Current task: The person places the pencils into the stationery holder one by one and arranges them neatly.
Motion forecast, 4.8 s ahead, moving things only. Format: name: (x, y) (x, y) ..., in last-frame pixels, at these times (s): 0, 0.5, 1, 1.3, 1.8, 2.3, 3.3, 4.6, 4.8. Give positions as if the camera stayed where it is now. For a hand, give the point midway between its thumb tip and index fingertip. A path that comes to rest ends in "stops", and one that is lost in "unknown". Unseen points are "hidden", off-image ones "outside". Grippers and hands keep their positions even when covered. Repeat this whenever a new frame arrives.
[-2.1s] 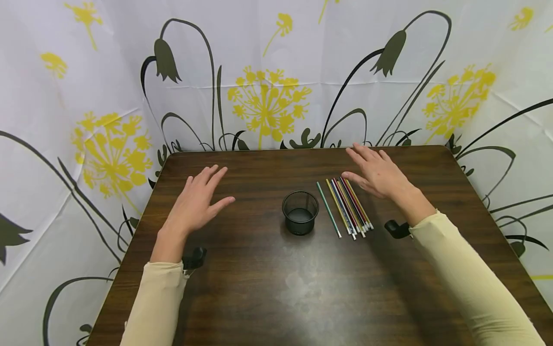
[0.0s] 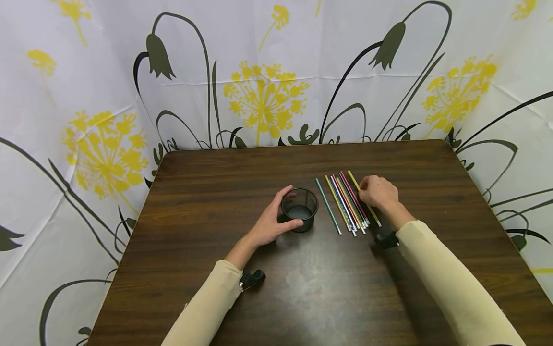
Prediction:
yellow pencil: (365, 198) (360, 181) (335, 166) (318, 178) (308, 188) (304, 196) (300, 195) stops
right hand: (350, 189) (345, 172) (323, 162) (306, 175) (295, 188) (291, 199) (288, 197) (287, 188) (289, 186)

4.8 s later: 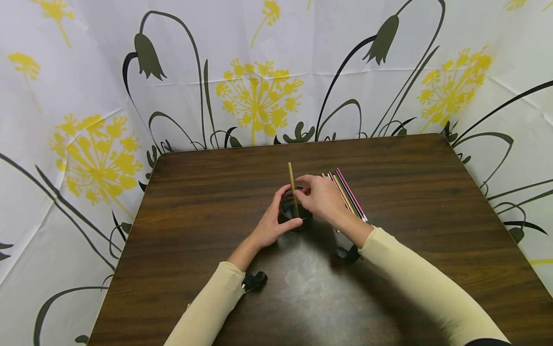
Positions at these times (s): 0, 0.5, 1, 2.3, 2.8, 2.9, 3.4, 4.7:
red pencil: (352, 194) (352, 194) (352, 194) (359, 196) (356, 185) (354, 178) (335, 161) (305, 192)
right hand: (285, 186) (325, 172) (339, 188) (342, 187) (341, 177) (338, 170) (323, 159) (293, 194)

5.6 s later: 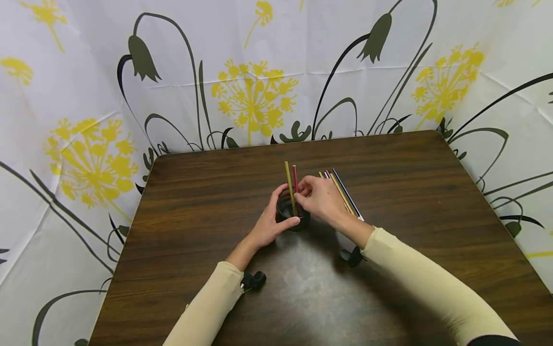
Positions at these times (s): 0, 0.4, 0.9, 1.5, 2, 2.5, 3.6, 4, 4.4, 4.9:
dark blue pencil: (348, 194) (348, 194) (348, 194) (348, 194) (348, 194) (348, 194) (352, 196) (353, 196) (356, 194) (346, 172)
right hand: (286, 193) (286, 191) (284, 188) (285, 187) (293, 178) (330, 175) (338, 188) (338, 189) (342, 185) (334, 164)

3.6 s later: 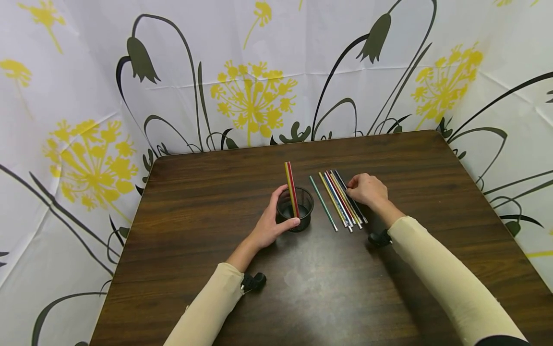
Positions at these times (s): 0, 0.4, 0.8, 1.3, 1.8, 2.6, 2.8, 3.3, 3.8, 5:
dark blue pencil: (352, 196) (353, 196) (355, 195) (346, 172) (323, 162) (304, 188) (303, 190) (300, 195) (299, 192) (297, 189)
right hand: (337, 189) (338, 189) (342, 186) (333, 164) (312, 158) (293, 187) (292, 190) (290, 194) (289, 193) (286, 188)

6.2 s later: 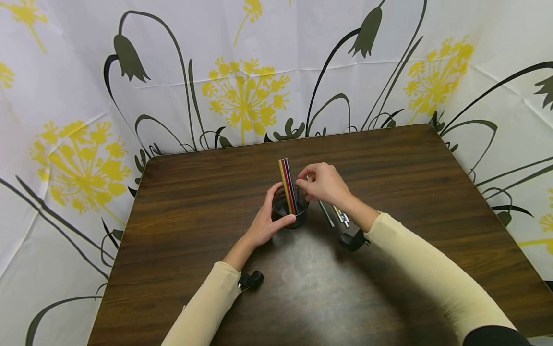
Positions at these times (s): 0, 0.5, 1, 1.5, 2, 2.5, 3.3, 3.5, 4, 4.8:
black pencil: hidden (342, 193) (342, 193) (345, 194) (347, 194) (347, 180) (309, 163) (303, 171) (298, 185) (294, 189)
right hand: (287, 182) (324, 177) (327, 186) (330, 186) (332, 186) (334, 172) (298, 156) (292, 165) (288, 185) (285, 189)

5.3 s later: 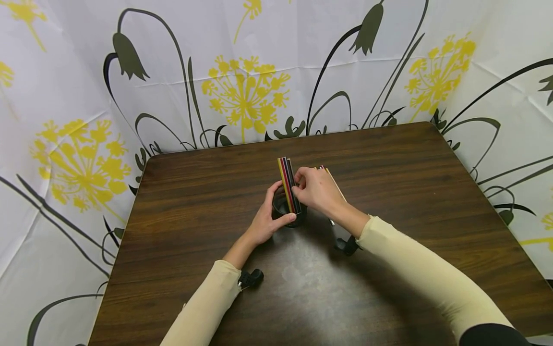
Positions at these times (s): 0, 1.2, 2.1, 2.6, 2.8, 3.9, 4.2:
right hand: (285, 185) (284, 183) (311, 169) (328, 186) (327, 187) (333, 187) (334, 178)

